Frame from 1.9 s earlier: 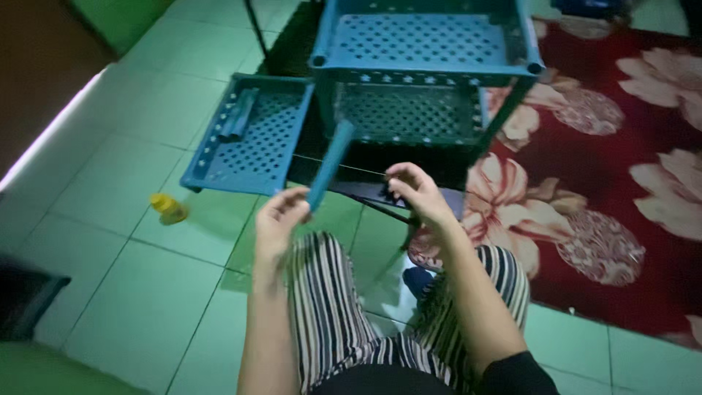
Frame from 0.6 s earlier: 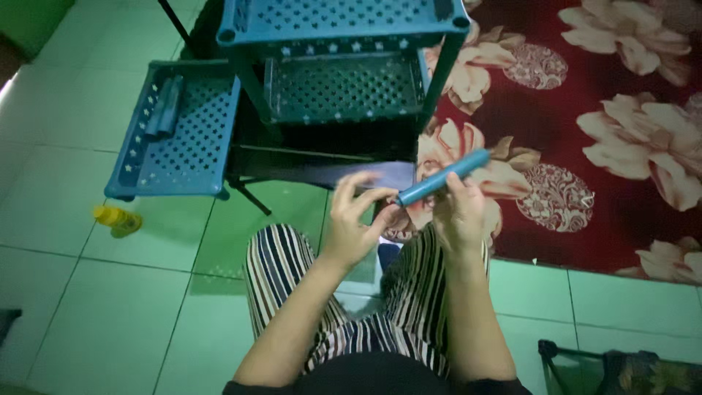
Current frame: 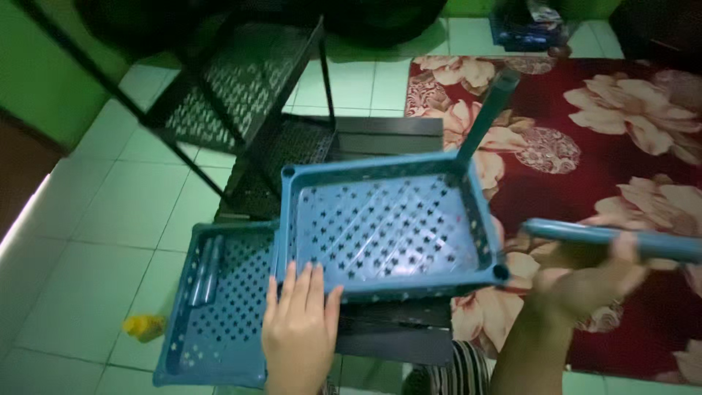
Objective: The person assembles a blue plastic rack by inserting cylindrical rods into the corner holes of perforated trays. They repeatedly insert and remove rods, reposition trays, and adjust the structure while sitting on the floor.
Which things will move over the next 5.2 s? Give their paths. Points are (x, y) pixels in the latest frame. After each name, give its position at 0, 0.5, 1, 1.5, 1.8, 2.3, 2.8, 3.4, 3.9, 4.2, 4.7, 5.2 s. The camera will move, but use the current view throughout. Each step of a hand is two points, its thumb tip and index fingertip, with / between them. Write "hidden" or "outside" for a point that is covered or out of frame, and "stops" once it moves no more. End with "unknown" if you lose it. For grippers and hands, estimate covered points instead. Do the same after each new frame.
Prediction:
blue plastic tiered rack: (386, 233) (358, 211) (372, 173) (362, 167) (364, 168) (373, 177) (371, 178) (364, 174) stops
blue plastic rod: (614, 239) (456, 220) (471, 195) (470, 193) (471, 194) (446, 223) (437, 237) (466, 209) (449, 202) (447, 206) (450, 203) (446, 209)
left hand: (338, 290)/(317, 269) (323, 273)/(310, 244) (331, 248)/(333, 203) (310, 241)/(328, 207) (313, 242)/(328, 206) (317, 253)/(317, 219) (317, 257)/(317, 218) (333, 262)/(349, 215) (332, 260)/(348, 215) (331, 263)/(346, 215) stops
right hand: (616, 241)/(621, 234) (449, 228)/(457, 219) (460, 192)/(466, 195) (468, 196)/(475, 201) (468, 197)/(476, 200) (448, 218)/(452, 218) (439, 232)/(440, 238) (459, 211)/(468, 215) (439, 206)/(454, 210) (435, 207)/(450, 210) (434, 210)/(442, 205) (435, 198)/(437, 216)

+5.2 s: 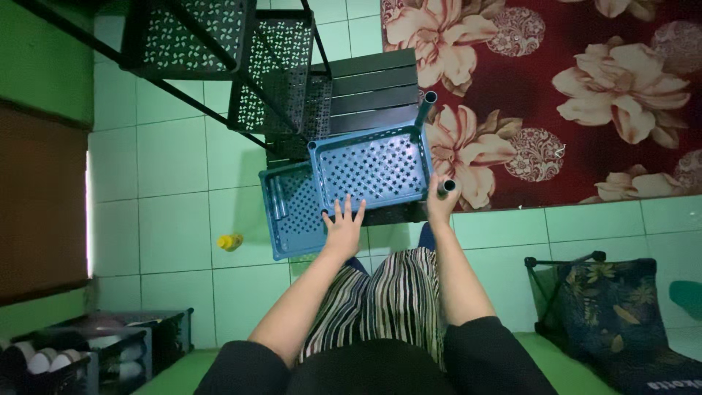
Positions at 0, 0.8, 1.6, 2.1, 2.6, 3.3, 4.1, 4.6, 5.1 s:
blue plastic rod: (280, 196) (280, 196) (280, 196) (276, 203) (264, 238) (361, 175) (401, 159) (277, 169) (286, 149)
left hand: (352, 241)/(361, 201) (354, 237)/(361, 200) (312, 271)/(286, 243) (278, 315)/(245, 298) (280, 300)/(250, 278) (377, 189)/(375, 170) (408, 177)/(406, 160) (289, 168)/(283, 166) (301, 151)/(294, 147)
right hand: (434, 175)/(438, 190) (430, 175)/(436, 187) (336, 262)/(344, 263) (296, 226)/(286, 212) (278, 242)/(269, 233) (369, 174)/(365, 150) (405, 171)/(404, 150) (362, 200)/(375, 182) (361, 203)/(374, 186)

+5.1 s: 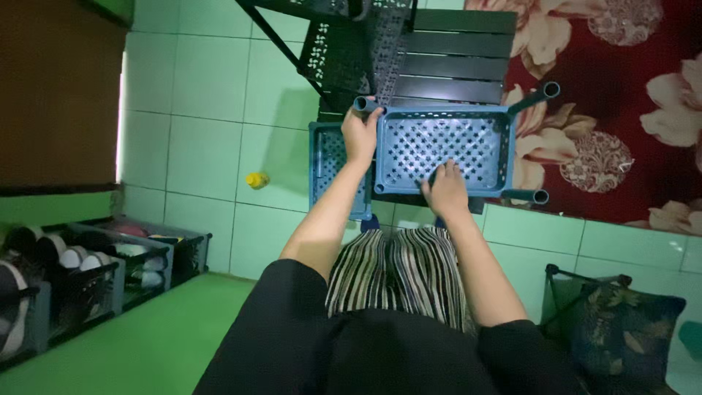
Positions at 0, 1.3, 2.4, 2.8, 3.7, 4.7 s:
blue plastic rod: (367, 106) (371, 110) (377, 108) (378, 113) (377, 112) (384, 111)
left hand: (379, 111)/(371, 103) (380, 117)/(376, 108) (388, 111)/(377, 108) (388, 114)/(382, 110) (388, 116)/(384, 112) (335, 197)/(323, 183)
right hand: (422, 182)/(441, 166) (426, 203)/(436, 180) (428, 203)/(435, 179) (426, 203)/(434, 179) (429, 203)/(436, 181) (428, 204)/(441, 175)

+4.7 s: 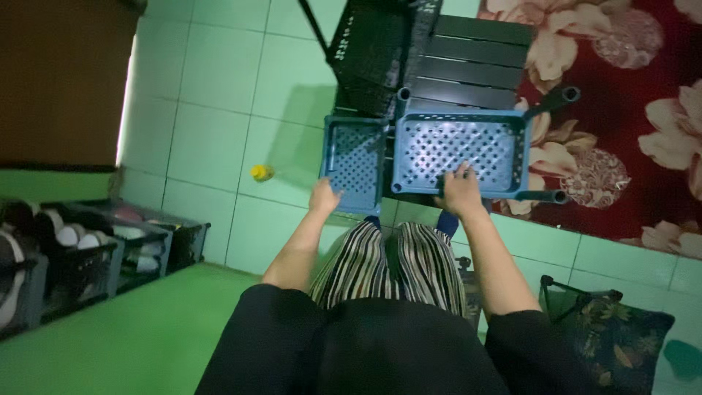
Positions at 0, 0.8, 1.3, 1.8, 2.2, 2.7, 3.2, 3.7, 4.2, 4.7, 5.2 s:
blue plastic rod: (332, 151) (337, 148) (346, 148) (337, 158) (344, 159) (427, 172) (499, 171) (532, 182) (426, 185) (405, 192) (396, 192)
left hand: (345, 188)/(334, 174) (361, 170)/(339, 143) (371, 166)/(361, 150) (339, 163)/(328, 162) (341, 157)/(338, 149) (433, 178)/(443, 160) (413, 196)/(412, 164) (402, 189)/(403, 166) (401, 197)/(406, 172) (395, 197)/(405, 176) (407, 195)/(400, 185)
right hand: (436, 200)/(450, 173) (436, 201)/(456, 176) (433, 197)/(453, 173) (429, 196)/(450, 172) (432, 189)/(451, 164) (423, 185)/(432, 162) (479, 171)/(488, 166) (516, 178)/(527, 174) (417, 190)/(423, 184) (406, 200)/(408, 187) (430, 192)/(444, 164)

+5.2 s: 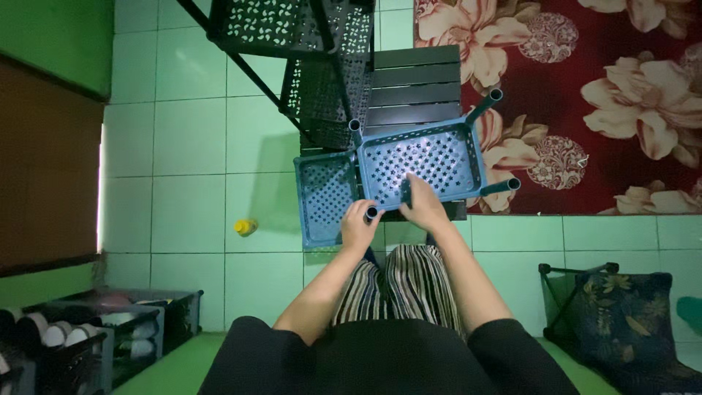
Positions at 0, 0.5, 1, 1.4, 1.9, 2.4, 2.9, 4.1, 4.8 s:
left hand: (381, 213)/(373, 205) (381, 213)/(373, 207) (381, 213)/(374, 208) (381, 205)/(377, 202) (380, 197)/(378, 209) (382, 200)/(376, 209) (376, 192)/(376, 206) (384, 207)/(370, 203) (382, 198)/(376, 211)

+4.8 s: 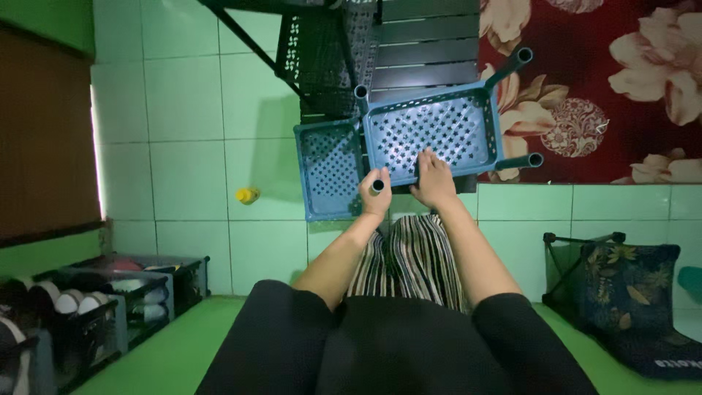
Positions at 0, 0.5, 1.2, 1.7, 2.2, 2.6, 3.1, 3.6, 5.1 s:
blue plastic tiered rack: (432, 134) (431, 132) (436, 131) (453, 126) (444, 129) (446, 128) (452, 128) (441, 132) (443, 110)
blue plastic rod: (519, 162) (519, 162) (519, 162) (533, 149) (519, 153) (518, 157) (525, 157) (526, 144) (507, 57)
blue plastic rod: (377, 185) (376, 182) (369, 177) (369, 177) (369, 177) (369, 177) (369, 177) (373, 174) (376, 155)
left hand: (385, 169)/(379, 183) (388, 170)/(380, 181) (387, 201)/(361, 185) (472, 169)/(457, 144) (469, 169)/(452, 147) (471, 170)/(455, 146) (442, 201)/(433, 197) (391, 183)/(382, 185) (456, 191)/(450, 176)
right hand: (412, 189)/(423, 152) (413, 188)/(423, 151) (452, 195)/(454, 184) (527, 166)/(542, 139) (502, 144)/(507, 155) (500, 149)/(506, 158) (506, 157)/(516, 155) (512, 155)/(517, 149) (504, 81)/(512, 55)

